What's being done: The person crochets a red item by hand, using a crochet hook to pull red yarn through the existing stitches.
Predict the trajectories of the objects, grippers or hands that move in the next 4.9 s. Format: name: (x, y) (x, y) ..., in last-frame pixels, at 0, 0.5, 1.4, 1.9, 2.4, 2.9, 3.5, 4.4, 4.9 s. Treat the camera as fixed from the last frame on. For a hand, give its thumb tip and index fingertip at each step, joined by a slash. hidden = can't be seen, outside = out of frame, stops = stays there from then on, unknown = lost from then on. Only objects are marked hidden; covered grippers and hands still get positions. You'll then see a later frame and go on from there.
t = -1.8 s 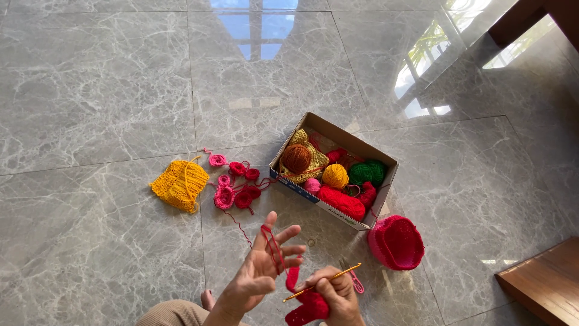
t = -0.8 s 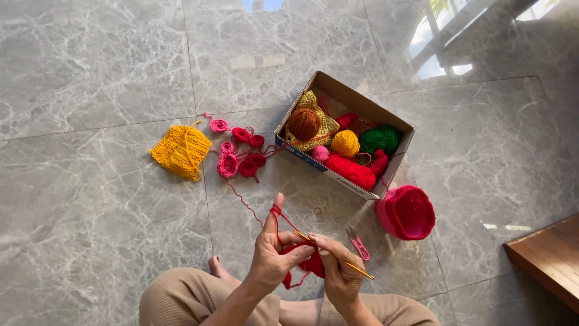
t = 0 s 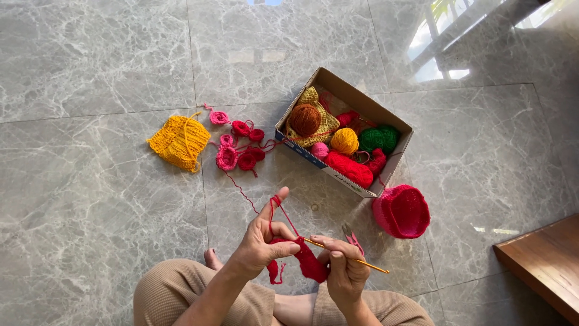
gold crochet hook: (346, 255) (347, 250) (347, 234) (344, 250) (331, 264) (348, 249) (335, 253) (324, 262) (348, 246)
red crochet piece with working yarn: (305, 257) (309, 269) (313, 255) (309, 249) (306, 250) (308, 257) (306, 250) (301, 250) (286, 259)
left hand: (294, 250)/(286, 192) (292, 251)/(297, 204) (300, 250)/(301, 212) (298, 244)/(297, 211) (295, 248)/(301, 215) (295, 251)/(293, 199) (298, 250)/(284, 197) (303, 257)/(292, 203) (278, 256)/(299, 215)
right hand: (334, 253)/(328, 248) (347, 251)/(335, 251) (351, 234)/(340, 234) (328, 246)/(325, 242) (319, 254)/(316, 251) (345, 248)/(333, 244) (325, 248)/(320, 244) (315, 250)/(311, 245) (349, 247)/(337, 246)

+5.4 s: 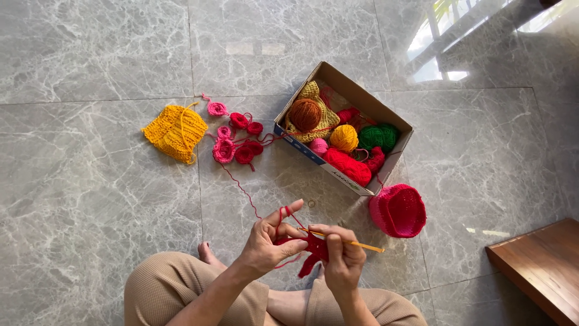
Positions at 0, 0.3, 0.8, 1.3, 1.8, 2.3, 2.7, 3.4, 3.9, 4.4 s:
gold crochet hook: (341, 239) (329, 247) (344, 235) (318, 255) (349, 249) (336, 252) (317, 254) (348, 241) (330, 255) (334, 261)
red crochet piece with working yarn: (311, 248) (307, 245) (312, 253) (295, 251) (312, 262) (308, 257) (294, 248) (312, 261) (303, 263) (304, 263)
left hand: (303, 248)/(301, 203) (300, 247)/(303, 207) (294, 248)/(302, 215) (294, 244)/(302, 214) (301, 251)/(307, 223) (303, 252)/(305, 215) (303, 244)/(299, 207) (296, 252)/(295, 197) (308, 251)/(276, 194) (300, 258)/(291, 201)
right hand: (330, 238)/(322, 232) (321, 242)/(316, 234) (345, 236)/(334, 237) (309, 248)/(306, 243) (345, 248)/(335, 245) (327, 249)/(321, 246) (310, 246)/(307, 240) (356, 240)/(343, 242) (320, 251)/(313, 245) (325, 259)/(319, 253)

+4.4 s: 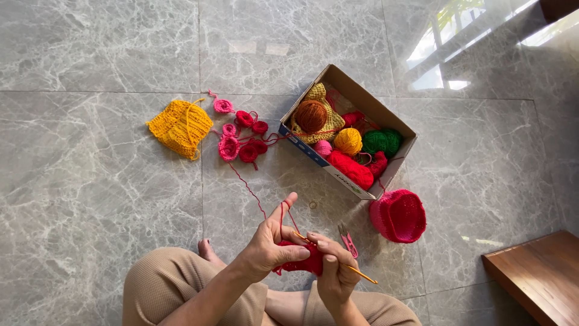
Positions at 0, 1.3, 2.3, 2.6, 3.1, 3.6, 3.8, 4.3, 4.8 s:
gold crochet hook: (336, 258) (338, 260) (357, 257) (354, 260) (356, 248) (351, 243) (349, 237) (329, 251) (362, 323)
red crochet piece with working yarn: (306, 259) (307, 258) (312, 266) (311, 264) (315, 263) (316, 255) (316, 253) (305, 278) outside
left hand: (302, 254)/(294, 197) (305, 255)/(292, 194) (295, 251)/(301, 198) (301, 258)/(302, 200) (302, 253)/(302, 197) (303, 245)/(294, 194) (303, 246)/(297, 195) (298, 272)/(284, 215) outside/(313, 291)
right hand: (326, 256)/(321, 249) (328, 255)/(323, 249) (353, 255)/(342, 254) (345, 256)/(338, 254) (356, 248)/(342, 247) (348, 242)/(336, 238) (351, 237)/(336, 233) (331, 250)/(318, 247) (369, 321)/(351, 312)

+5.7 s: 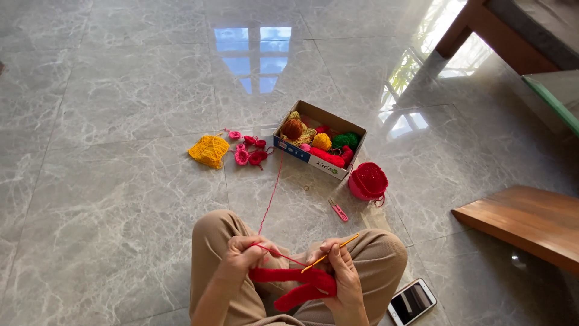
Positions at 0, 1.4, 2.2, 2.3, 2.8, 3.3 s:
gold crochet hook: (330, 253) (325, 250) (325, 274) (312, 286) (334, 273) (319, 257)
red crochet piece with working yarn: (308, 282) (299, 281) (293, 266) (285, 257) (296, 263) (295, 262)
left hand: (262, 248)/(259, 261) (283, 278)/(280, 223) (282, 263)/(275, 221) (284, 261)/(275, 219) (285, 260)/(281, 215) (297, 261)/(289, 222)
right hand: (336, 247)/(324, 248) (335, 247)/(322, 249) (309, 266)/(306, 259) (296, 269)/(295, 262) (325, 266)/(319, 260) (312, 255)/(307, 250)

